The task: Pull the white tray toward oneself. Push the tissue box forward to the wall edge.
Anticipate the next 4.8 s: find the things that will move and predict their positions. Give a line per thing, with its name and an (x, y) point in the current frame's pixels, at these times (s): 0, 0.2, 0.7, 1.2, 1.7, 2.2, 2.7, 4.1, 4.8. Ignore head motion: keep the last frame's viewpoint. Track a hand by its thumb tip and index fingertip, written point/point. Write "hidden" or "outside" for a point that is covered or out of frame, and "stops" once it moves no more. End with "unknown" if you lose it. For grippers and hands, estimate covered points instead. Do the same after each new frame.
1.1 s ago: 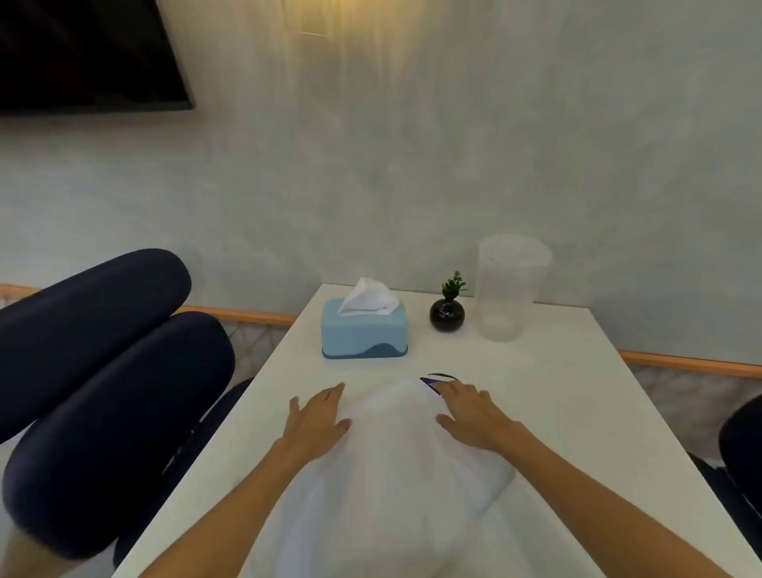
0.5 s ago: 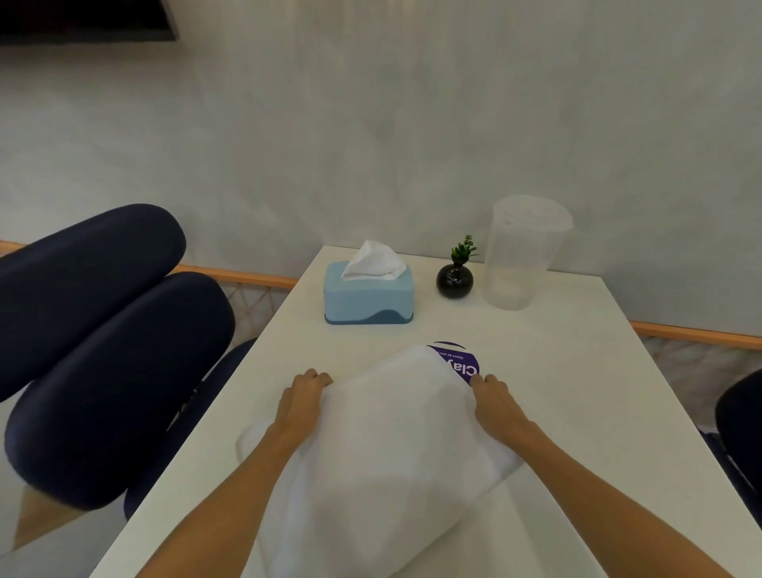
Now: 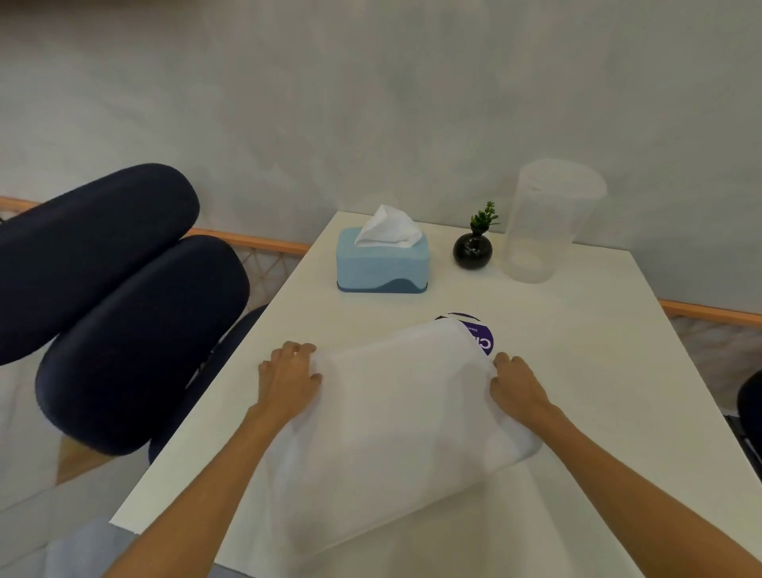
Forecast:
white plastic tray: (395, 427) (389, 426) (393, 414) (389, 383) (386, 381) (387, 382) (375, 392) stops
blue tissue box: (382, 259) (382, 259) (382, 259) (382, 259) (382, 259) (382, 259) (382, 260) (364, 217) (363, 218)
left hand: (316, 373)/(310, 346) (286, 394)/(258, 379) (264, 402)/(268, 397) (274, 325)/(277, 325) (269, 307)/(274, 308) (271, 305)/(275, 298) (346, 246)/(339, 255) (336, 199)/(336, 209) (331, 197)/(323, 203)
right hand: (503, 379)/(501, 373) (503, 378)/(499, 373) (503, 382)/(503, 375) (478, 371)/(481, 367) (454, 371)/(461, 368) (454, 366)/(469, 361) (416, 248)/(437, 249) (375, 205)/(393, 209) (382, 211)/(401, 221)

